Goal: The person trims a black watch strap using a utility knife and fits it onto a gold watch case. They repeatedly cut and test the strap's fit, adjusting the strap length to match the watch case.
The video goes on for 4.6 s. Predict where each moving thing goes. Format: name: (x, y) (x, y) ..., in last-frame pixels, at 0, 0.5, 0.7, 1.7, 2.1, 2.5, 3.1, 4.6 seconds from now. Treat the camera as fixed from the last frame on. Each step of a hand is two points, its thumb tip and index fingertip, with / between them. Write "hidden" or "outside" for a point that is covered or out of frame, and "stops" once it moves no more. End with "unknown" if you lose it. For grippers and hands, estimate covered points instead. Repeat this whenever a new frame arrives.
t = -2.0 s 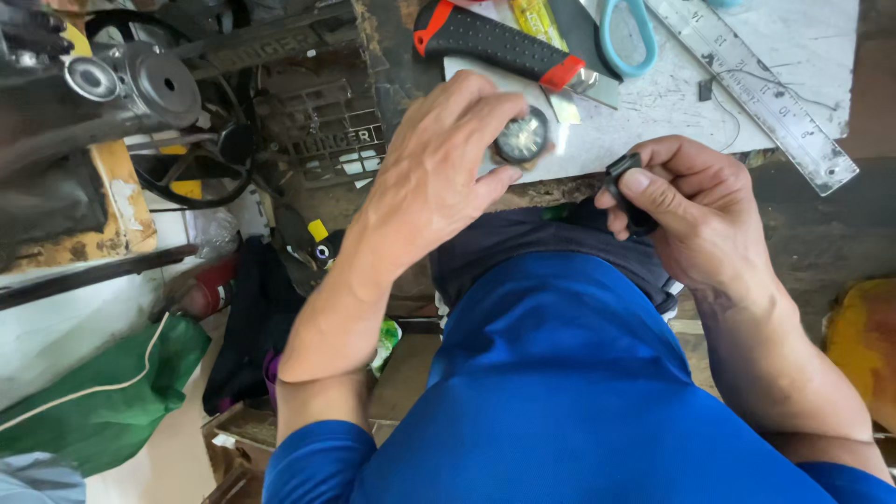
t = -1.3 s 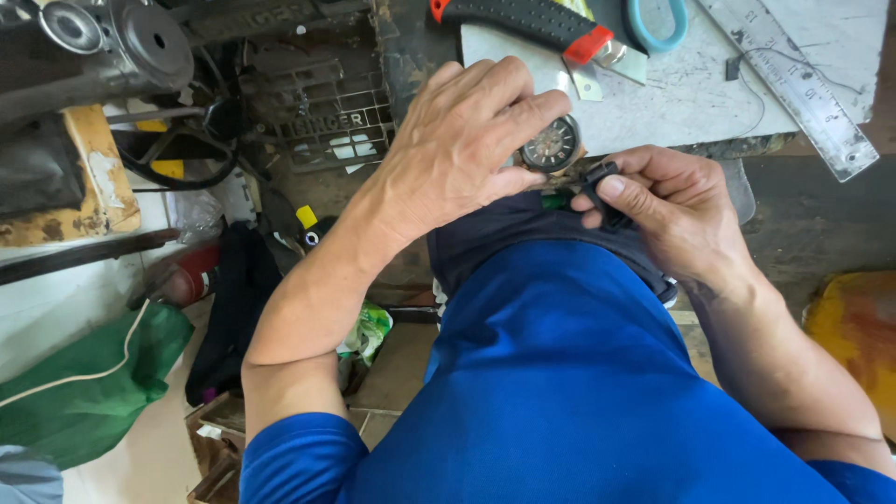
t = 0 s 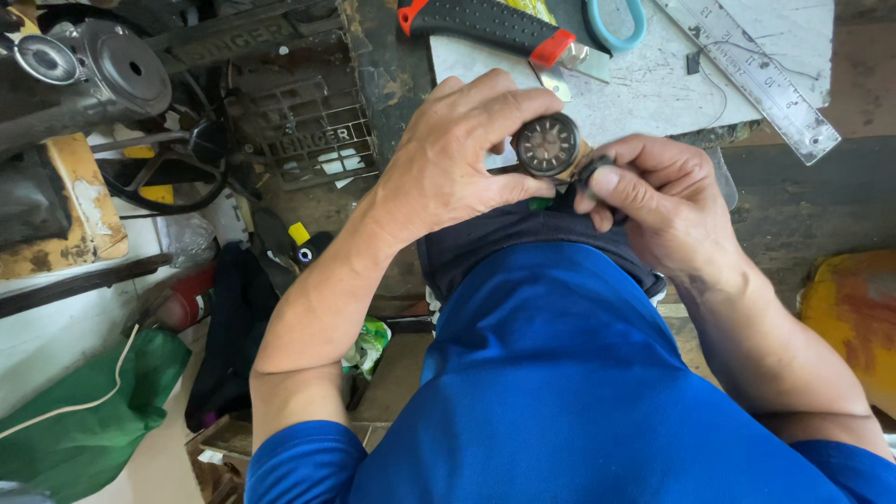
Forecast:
gold watch case with black dial: (547, 144) (553, 140) (553, 140) (551, 135) (553, 131) (550, 135) (558, 127) (583, 142)
black watch strap: (599, 182) (599, 177) (598, 174) (597, 164) (601, 164) (599, 162) (602, 148) (609, 166)
left hand: (553, 198)/(557, 106) (560, 180)/(564, 105) (561, 178)/(563, 100) (570, 179)/(560, 98) (571, 172)/(562, 91) (572, 178)/(563, 90) (562, 164)/(574, 90) (603, 128)/(588, 119)
right hand: (596, 176)/(585, 172) (600, 168)/(589, 162) (600, 165)/(591, 163) (599, 157)/(590, 159) (599, 153)/(587, 150) (602, 155)/(590, 155) (597, 154)/(598, 144) (609, 159)/(601, 163)

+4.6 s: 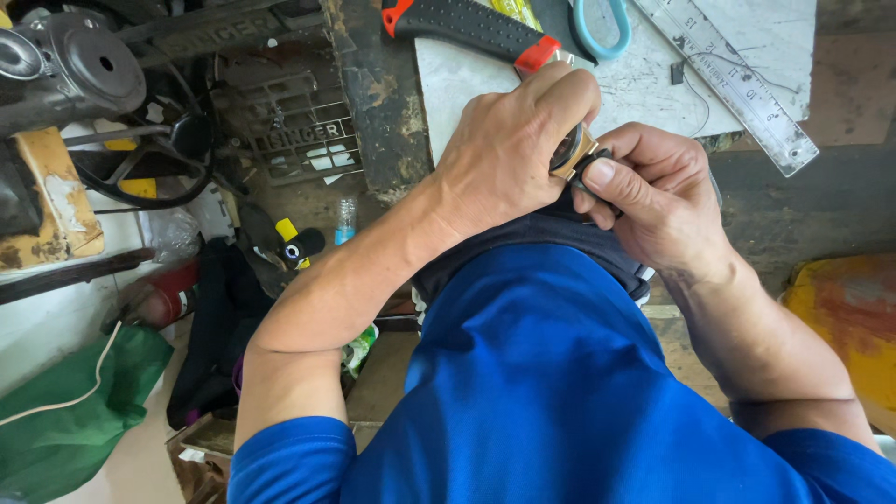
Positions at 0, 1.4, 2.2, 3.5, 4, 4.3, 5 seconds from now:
gold watch case with black dial: (567, 148) (560, 157) (568, 159) (497, 65) (491, 84) stops
black watch strap: (592, 174) (580, 181) (589, 184) (638, 137) (652, 148) (633, 149) (629, 153)
left hand: (587, 135)/(572, 126) (598, 151)/(572, 132) (592, 140)/(569, 128) (546, 108)/(527, 55) (563, 107)/(520, 67) (627, 148)/(601, 147) (630, 174)/(632, 142)
right hand: (592, 167)/(585, 170) (575, 176)/(574, 185) (590, 171)/(583, 181) (630, 139)/(653, 137) (658, 144)/(671, 120) (622, 166)/(648, 124) (642, 152)/(649, 127)

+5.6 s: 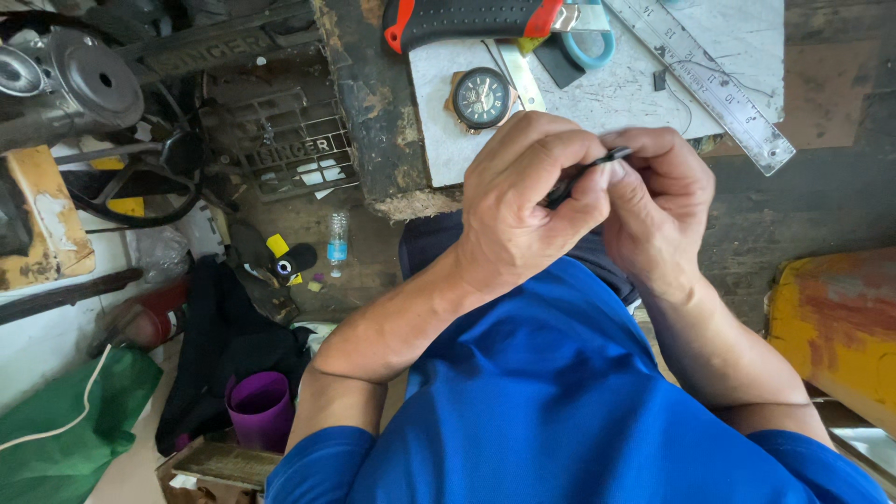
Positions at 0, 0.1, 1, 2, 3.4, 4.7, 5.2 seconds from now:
black watch strap: (577, 178) (573, 176) (568, 160) (589, 152) (567, 149) (597, 163) (592, 158)
left hand: (600, 156)/(598, 156) (597, 157)/(592, 158) (563, 116)/(578, 107) (596, 134)/(588, 136) (575, 145)/(578, 144) (577, 152)/(583, 165) (589, 174)/(587, 149)
right hand: (608, 166)/(611, 148) (616, 162)/(617, 141) (575, 156)/(593, 132) (600, 137)/(610, 144) (587, 156)/(583, 148) (596, 176)/(601, 148) (605, 163)/(600, 150)

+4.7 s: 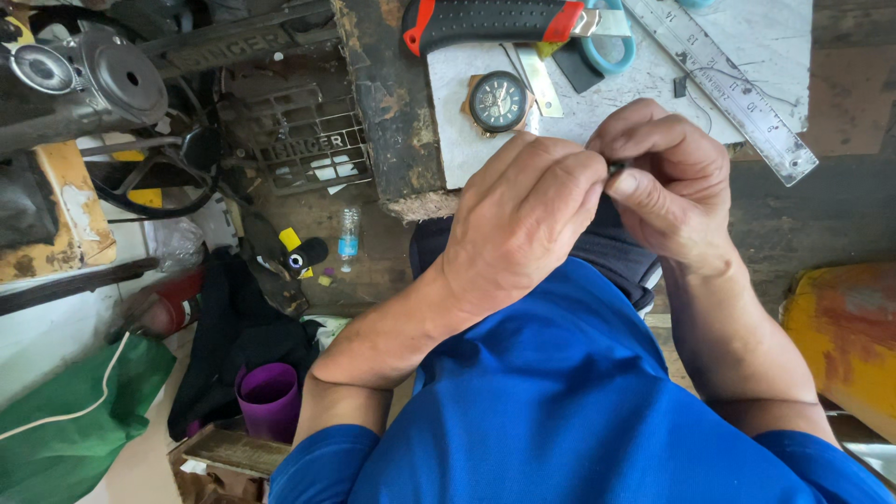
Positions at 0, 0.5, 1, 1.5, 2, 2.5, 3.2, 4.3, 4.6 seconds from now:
gold watch case with black dial: (497, 101) (497, 101) (497, 101) (497, 101) (497, 101) (497, 101) (497, 101) (573, 166) (574, 160)
black watch strap: (613, 171) (609, 165) (602, 141) (593, 145) (599, 146) (597, 124) (609, 167) (620, 171) (624, 178)
left hand: (594, 160)/(599, 174) (605, 183)/(604, 158) (593, 128)/(585, 136) (605, 162)/(618, 106) (605, 146)/(624, 100) (594, 123)/(579, 132) (516, 153)/(524, 76) (571, 172)/(596, 137) (579, 175)/(602, 124)
right hand: (611, 183)/(618, 156) (621, 171)/(617, 158) (615, 142)/(617, 141) (622, 123)/(614, 120) (627, 120)/(606, 107) (624, 112)/(619, 127) (614, 160)/(619, 161) (611, 177)/(602, 178) (616, 181)/(611, 182)

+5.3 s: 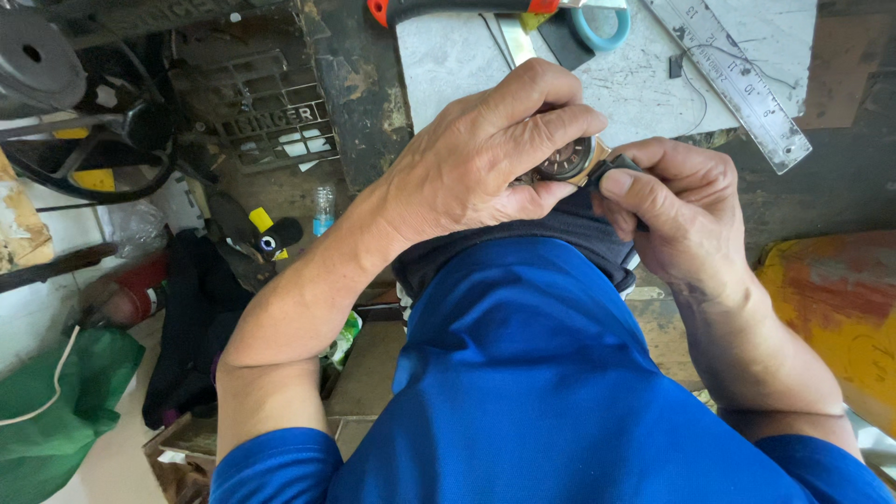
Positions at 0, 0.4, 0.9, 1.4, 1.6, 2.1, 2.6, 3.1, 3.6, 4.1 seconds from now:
black watch strap: (615, 175) (615, 178) (616, 185) (611, 191) (610, 194) (613, 196) (612, 192) (609, 191) (606, 196) (608, 188)
left hand: (562, 175)/(596, 123) (567, 179)/(597, 124) (569, 176)/(597, 126) (577, 172)/(610, 127) (571, 171)/(608, 131) (569, 173)/(613, 130) (576, 171)/(614, 135) (568, 166)/(614, 135) (569, 169)/(613, 134) (582, 156)/(609, 121)
right hand: (610, 178)/(599, 179) (605, 172)/(599, 193) (616, 192)/(591, 195) (615, 215)/(590, 201) (614, 218)/(593, 212) (619, 219)/(594, 207) (613, 206)/(594, 185) (610, 189)/(600, 196) (607, 175)/(604, 193) (613, 168)/(611, 182)

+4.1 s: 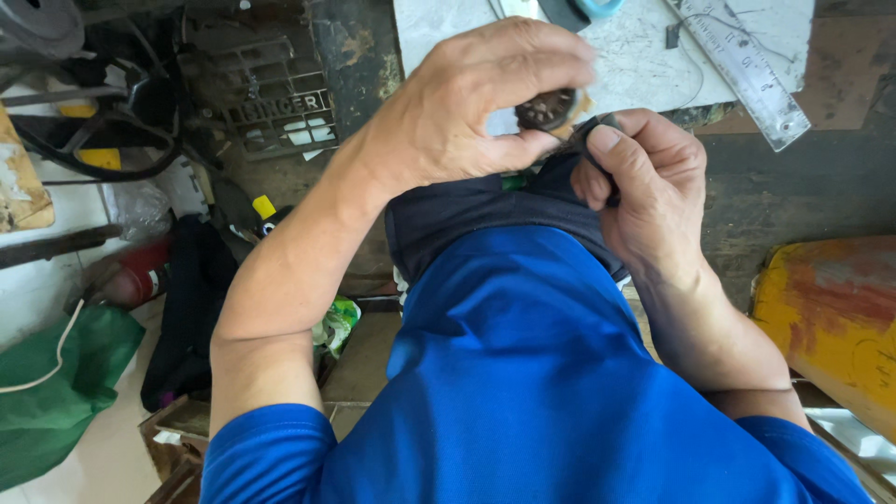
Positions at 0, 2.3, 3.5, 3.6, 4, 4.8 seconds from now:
gold watch case with black dial: (549, 106) (501, 81) stops
black watch strap: (596, 154) (380, 203) (420, 203) (423, 201) (427, 195) (429, 193)
red and black utility knife: hidden (699, 101) (606, 260) (609, 259) (544, 230) (536, 220)
left hand: (570, 118)/(595, 76) (388, 205)/(367, 208) (413, 205)/(408, 195) (414, 201)/(412, 197) (422, 193)/(421, 202) (420, 191)/(417, 196)
right hand: (602, 133)/(600, 148) (704, 83)/(697, 63) (616, 299)/(585, 268) (601, 303)/(587, 279) (545, 260)/(546, 238) (536, 241)/(545, 233)

